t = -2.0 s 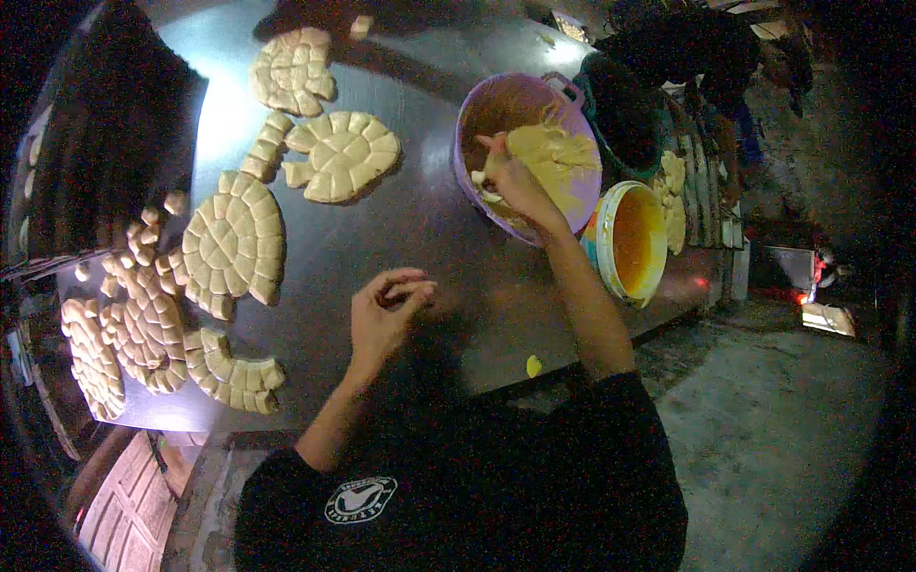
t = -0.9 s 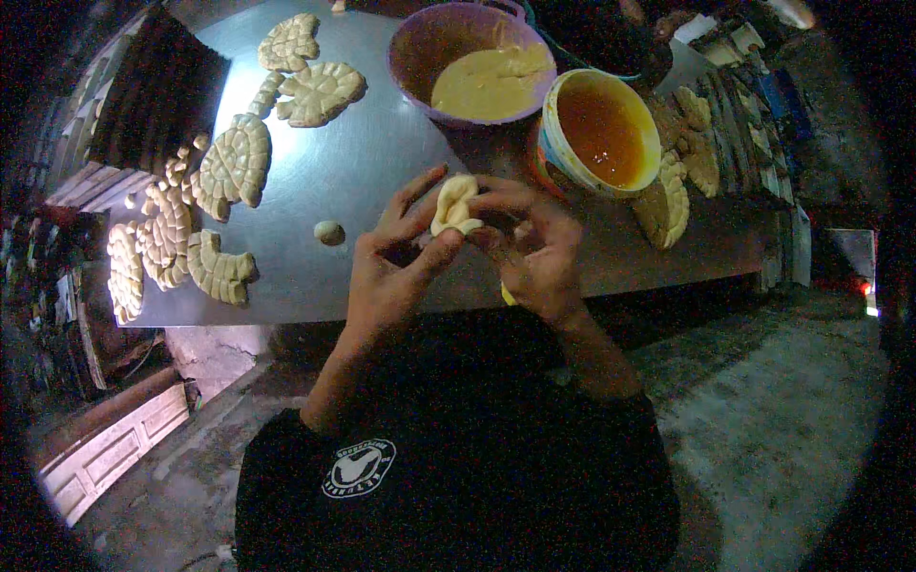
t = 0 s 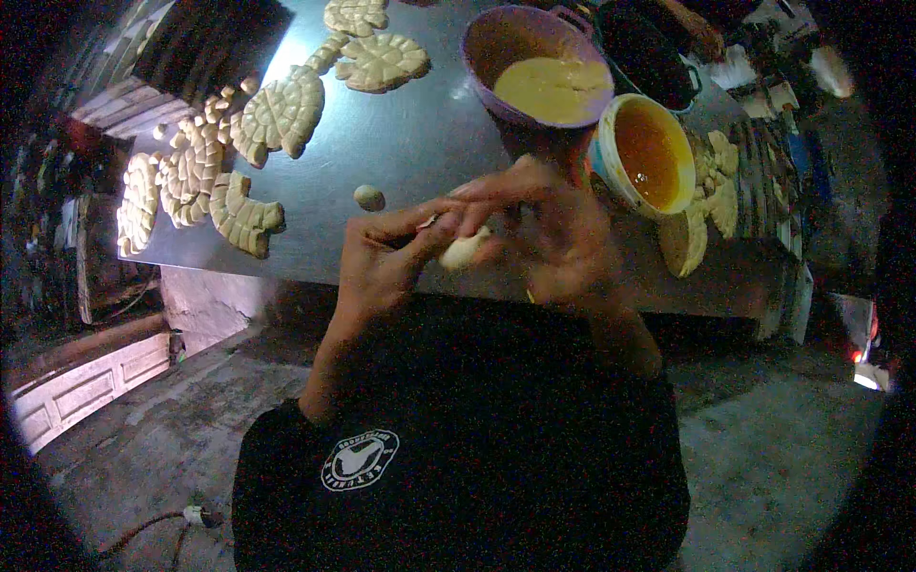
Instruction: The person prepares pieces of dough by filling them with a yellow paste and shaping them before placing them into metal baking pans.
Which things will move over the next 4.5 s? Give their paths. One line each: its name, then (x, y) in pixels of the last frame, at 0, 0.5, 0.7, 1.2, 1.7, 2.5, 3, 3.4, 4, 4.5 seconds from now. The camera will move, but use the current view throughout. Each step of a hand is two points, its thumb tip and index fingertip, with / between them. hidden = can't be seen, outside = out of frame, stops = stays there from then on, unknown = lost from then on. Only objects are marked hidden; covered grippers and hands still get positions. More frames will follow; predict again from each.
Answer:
small pale dough piece: (462, 249) (378, 236) (378, 178) (369, 176) stops
small pale dough piece: hidden hidden hidden (276, 217) (353, 224) (429, 192) (494, 91) (445, 79) (495, 144) (517, 210)
left hand: (455, 220)/(465, 209) (366, 223)/(374, 222) (322, 206)/(316, 192) (267, 221)/(244, 207) (285, 207)/(280, 194) (481, 227)/(454, 156) (412, 143)/(422, 141) (416, 90)/(440, 101) (495, 175)/(494, 134) (488, 207)/(498, 200)
right hand: (467, 267)/(461, 207) (369, 247)/(377, 226) (384, 183)/(386, 172) (309, 218)/(291, 221) (378, 223)/(373, 213) (455, 198)/(465, 133) (492, 49)/(497, 71) (460, 67)/(461, 57) (517, 181)/(506, 142) (516, 268)/(529, 239)

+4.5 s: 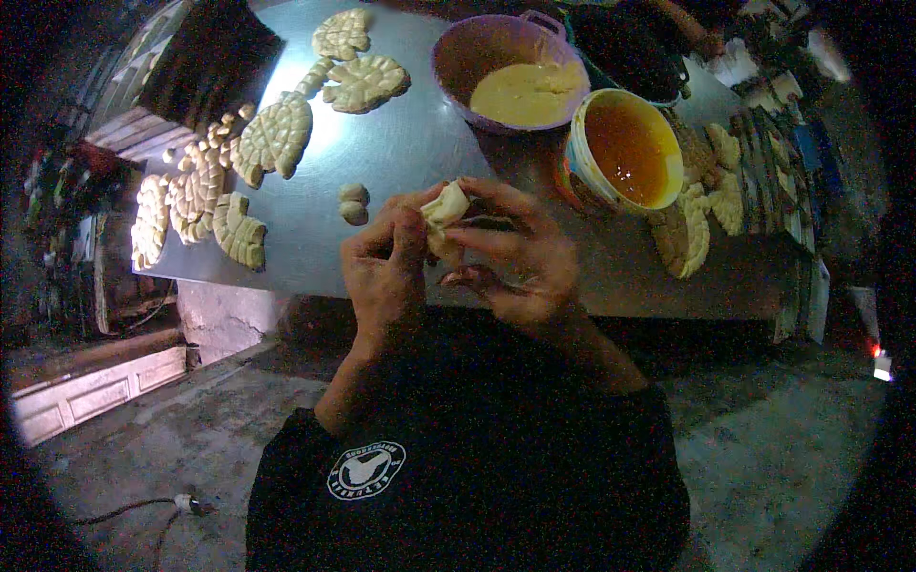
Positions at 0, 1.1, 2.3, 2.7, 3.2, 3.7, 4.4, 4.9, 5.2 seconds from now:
small pale dough piece: (444, 210) (254, 207) (357, 180) stops
small pale dough piece: hidden hidden hidden (248, 229) (372, 225) (497, 240) (592, 116) (599, 138) (464, 110)
left hand: (417, 211)/(437, 204) (268, 198)/(288, 181) (237, 220)/(237, 215) (249, 227)/(223, 222) (300, 222)/(302, 209) (463, 254)/(459, 207) (464, 184)/(465, 152) (463, 166)/(475, 158) (422, 124)/(458, 141)
right hand: (454, 268)/(457, 238) (276, 200)/(271, 165) (368, 177)/(361, 166) (262, 242)/(248, 243) (399, 235)/(391, 219) (485, 258)/(505, 216) (595, 122)/(606, 104) (623, 123)/(623, 133) (490, 111)/(520, 88)

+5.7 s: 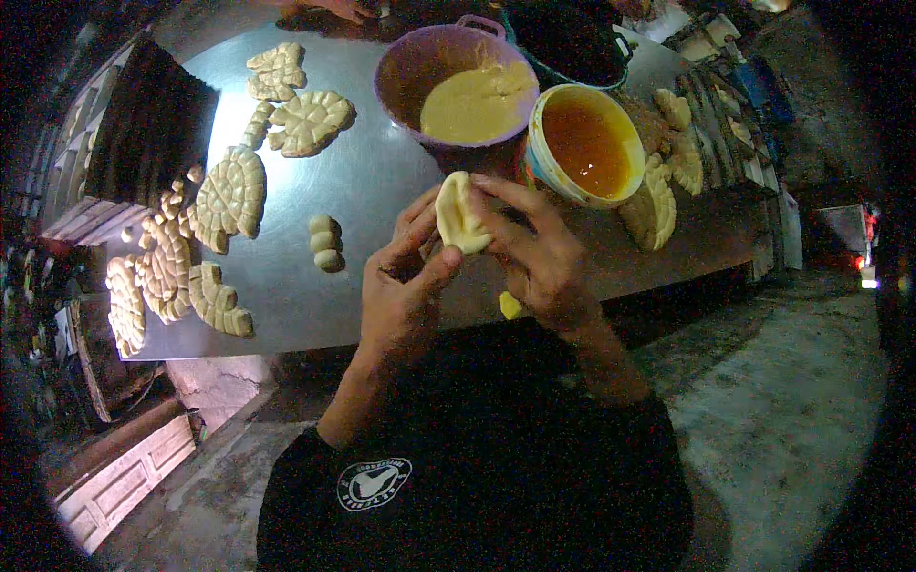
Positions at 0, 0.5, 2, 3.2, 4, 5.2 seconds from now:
small pale dough piece: (461, 213) (461, 301) (354, 256) (346, 249) stops
small pale dough piece: hidden hidden hidden hidden (365, 273) (576, 169)
left hand: (459, 241)/(454, 202) (444, 278)/(454, 272) (215, 304)/(212, 303) (260, 340)/(248, 334) (334, 289)/(346, 270) (441, 201)/(449, 201)
right hand: (474, 251)/(474, 202) (480, 326)/(475, 320) (370, 249)/(367, 240) (324, 322)/(309, 320) (369, 291)/(357, 272) (587, 146)/(584, 143)

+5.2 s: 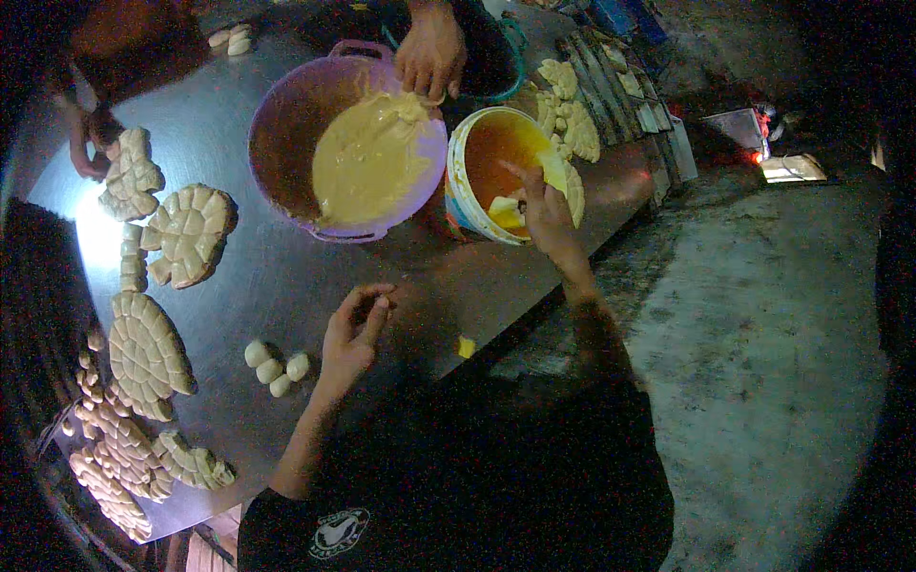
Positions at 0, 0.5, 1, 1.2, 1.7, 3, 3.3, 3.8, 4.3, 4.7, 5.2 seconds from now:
small pale dough piece: (507, 212) (426, 334) (485, 392) (514, 407) (504, 447) (268, 459) (345, 477) (437, 466) (358, 449) (293, 337) (290, 346)
left hand: (385, 303)/(389, 293) (386, 333)/(401, 314) (492, 415)/(462, 374) (502, 425)/(487, 400) (485, 453)/(467, 425) (243, 437)/(271, 420) (328, 451)/(335, 435) (414, 459)/(408, 435) (342, 443)/(348, 439) (270, 385)/(238, 363) (287, 368)/(257, 338)
right hand: (518, 188)/(506, 175) (455, 319)/(445, 271) (500, 403)/(503, 389) (535, 400)/(517, 390) (530, 449)/(515, 428) (303, 483)/(275, 485) (373, 482)/(354, 499) (444, 477)/(423, 457) (358, 463)/(338, 428) (297, 335)/(291, 319) (305, 381)/(262, 361)

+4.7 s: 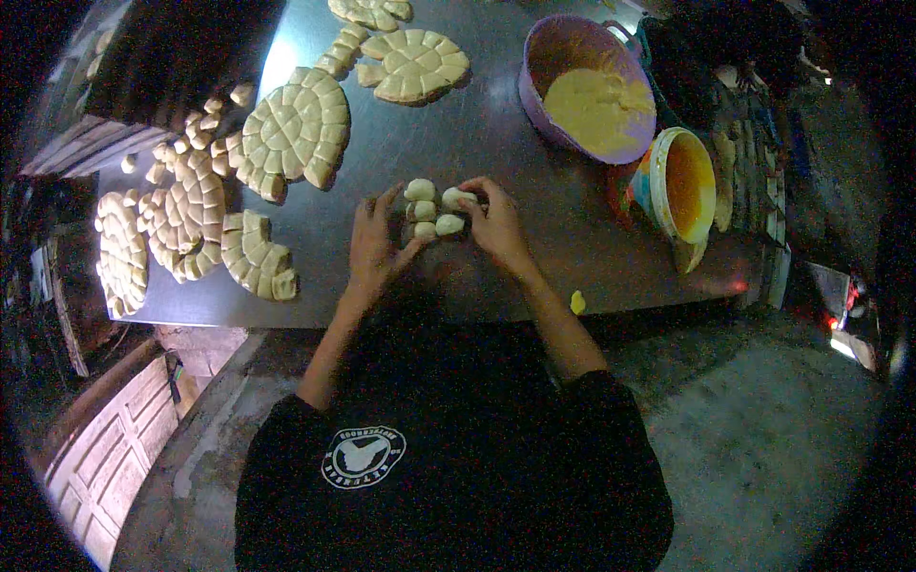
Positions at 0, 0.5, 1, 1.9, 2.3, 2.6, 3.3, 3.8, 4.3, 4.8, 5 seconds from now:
small pale dough piece: hidden hidden (259, 288) (635, 294) (622, 246) (665, 189) (637, 212) (655, 267) (656, 321) (619, 368) (603, 340)
left hand: (413, 223)/(399, 186) (426, 225)/(428, 178) (279, 314)/(240, 290) (639, 371)/(643, 311) (625, 267)/(591, 192) (578, 226)/(578, 210) (605, 200)/(617, 211) (650, 302)/(643, 251) (660, 320)/(647, 295) (636, 353)/(638, 333) (586, 315)/(578, 294)
right hand: (461, 200)/(464, 185) (451, 238)/(430, 194) (297, 289)/(271, 300) (609, 308)/(617, 267) (656, 251)/(657, 203) (673, 176)/(675, 161) (660, 210)/(671, 175) (650, 298)/(678, 268) (645, 352)/(670, 344) (629, 351)/(652, 332) (625, 380)/(645, 308)

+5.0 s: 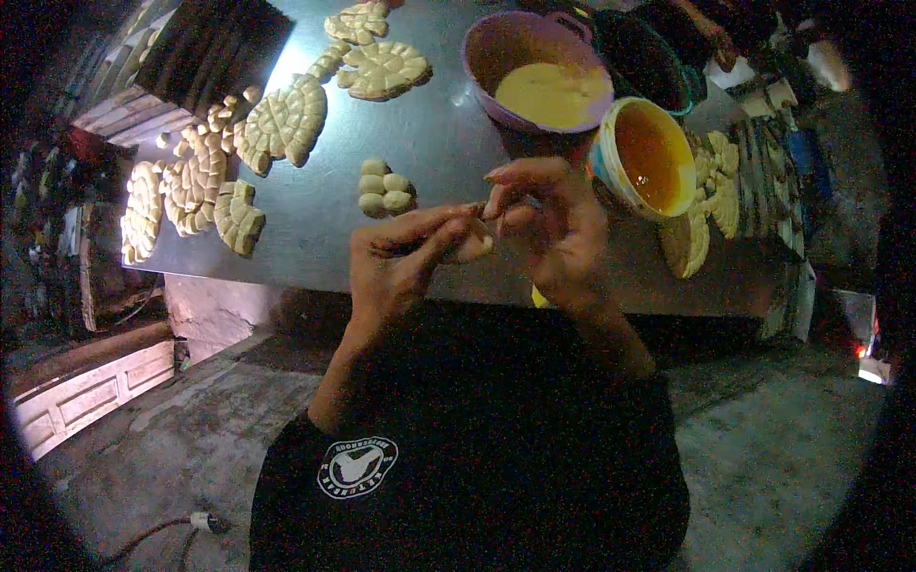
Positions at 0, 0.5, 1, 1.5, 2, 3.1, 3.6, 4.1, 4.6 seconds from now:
small pale dough piece: (474, 245) (384, 227) (397, 165) (327, 138) (359, 133) (345, 142) (306, 141) (343, 132) (423, 184)
left hand: (461, 224)/(464, 214) (374, 214)/(384, 225) (391, 163)/(391, 145) (316, 108)/(338, 103) (331, 148)/(330, 122) (325, 127)/(366, 131) (287, 135)/(328, 128) (343, 154)/(335, 117) (408, 181)/(428, 170)
right hand: (488, 280)/(495, 180) (363, 233)/(385, 197) (388, 174)/(404, 155) (331, 123)/(348, 103) (365, 175)/(374, 124) (361, 166)/(352, 119) (335, 175)/(302, 134) (343, 152)/(359, 109) (460, 173)/(463, 151)

